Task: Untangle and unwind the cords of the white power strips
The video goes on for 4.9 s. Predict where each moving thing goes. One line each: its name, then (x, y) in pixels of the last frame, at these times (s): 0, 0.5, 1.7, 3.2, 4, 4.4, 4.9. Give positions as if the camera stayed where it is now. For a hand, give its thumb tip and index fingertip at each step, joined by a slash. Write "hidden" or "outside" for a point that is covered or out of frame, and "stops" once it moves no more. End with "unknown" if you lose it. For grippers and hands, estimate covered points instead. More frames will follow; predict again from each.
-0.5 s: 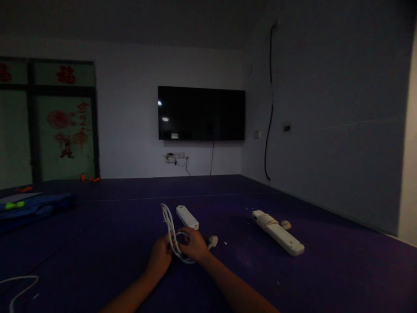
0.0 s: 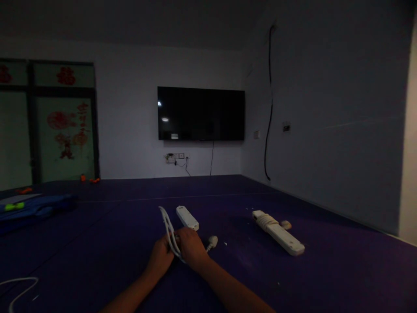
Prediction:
white power strip with looped cord: (172, 235) (181, 229) (172, 232) (170, 233) stops
left hand: (177, 245)/(182, 237) (177, 240)/(183, 239) (175, 240)/(177, 242) (175, 244)/(177, 248) (177, 242)/(179, 243) stops

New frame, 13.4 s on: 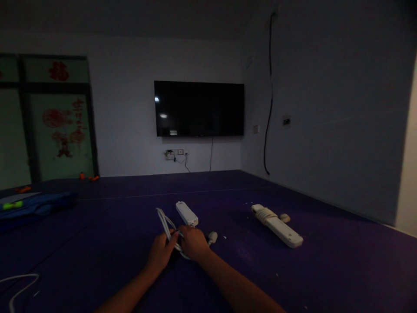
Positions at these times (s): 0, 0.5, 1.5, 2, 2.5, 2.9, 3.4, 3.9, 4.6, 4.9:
left hand: (179, 234)/(180, 238) (177, 233)/(179, 234) (178, 233)/(180, 238) (178, 235)/(179, 234) (178, 235)/(180, 228) (180, 239)/(182, 228) (181, 239)/(183, 230) (180, 237)/(181, 233) stops
right hand: (181, 237)/(179, 234) (180, 237)/(179, 233) (181, 237)/(179, 234) (183, 235)/(179, 234) (187, 231)/(182, 231) (187, 232)/(181, 228) (186, 234)/(179, 228) (184, 233)/(178, 230) (181, 235)/(177, 224) (178, 237)/(173, 231)

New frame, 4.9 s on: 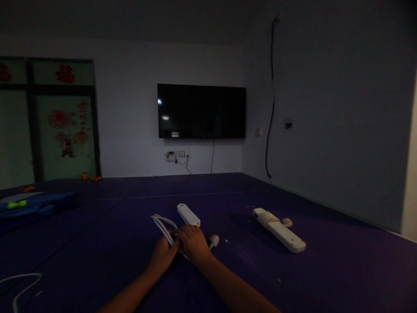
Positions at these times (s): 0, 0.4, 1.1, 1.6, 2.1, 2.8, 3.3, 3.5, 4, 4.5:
right hand: (179, 239)/(174, 233) (180, 236)/(178, 235) (181, 235)/(178, 235) (184, 240)/(178, 238) (184, 239)/(178, 238) (181, 238)/(180, 239) stops

